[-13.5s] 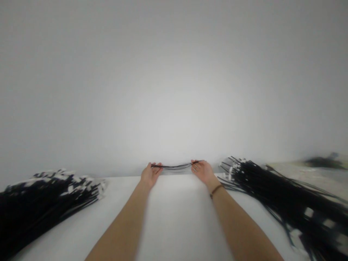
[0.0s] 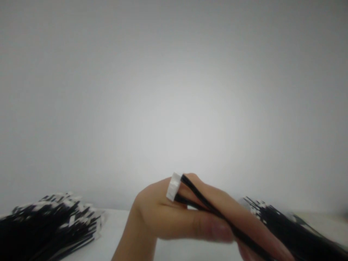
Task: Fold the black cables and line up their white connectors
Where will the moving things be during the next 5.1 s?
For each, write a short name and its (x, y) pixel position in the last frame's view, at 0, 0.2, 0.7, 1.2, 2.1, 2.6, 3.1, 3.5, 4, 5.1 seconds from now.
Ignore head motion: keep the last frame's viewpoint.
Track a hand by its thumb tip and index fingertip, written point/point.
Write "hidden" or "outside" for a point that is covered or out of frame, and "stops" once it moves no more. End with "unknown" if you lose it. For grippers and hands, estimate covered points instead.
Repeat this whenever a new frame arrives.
black multi-wire cable with white connectors: (256, 246) (262, 245) (285, 203) (189, 201) (180, 211) (186, 210) (188, 209) stops
left hand: (236, 231)/(288, 255) (234, 226)/(286, 247) (217, 147)/(237, 154) (176, 180)/(175, 184) (177, 196)/(179, 199) (177, 194)/(181, 202) (180, 198)/(180, 209) (180, 200)/(180, 210) (180, 201)/(180, 212) (179, 199)/(179, 209)
right hand: (201, 233)/(218, 247) (203, 225)/(233, 246) unknown

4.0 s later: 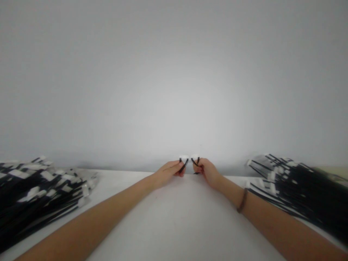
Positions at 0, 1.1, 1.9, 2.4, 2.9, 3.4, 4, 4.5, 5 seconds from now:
black multi-wire cable with white connectors: (195, 168) (196, 169) (195, 169) (193, 167) (171, 204) (165, 194) (172, 198) (169, 204) (169, 205)
left hand: (184, 163)/(185, 174) (182, 161)/(184, 170) (183, 161)/(184, 171) (191, 172)/(196, 171) (197, 169)/(196, 175) (186, 169)/(178, 165) (188, 154)/(189, 157) (191, 161)/(195, 164) (190, 166)/(192, 165)
right hand: (197, 165)/(201, 168) (197, 164)/(200, 168) (197, 164)/(200, 169) (198, 158)/(196, 162) (187, 165)/(183, 166) (186, 165)/(184, 171) (196, 157)/(190, 156) (196, 159)/(191, 158) (193, 162)/(189, 164)

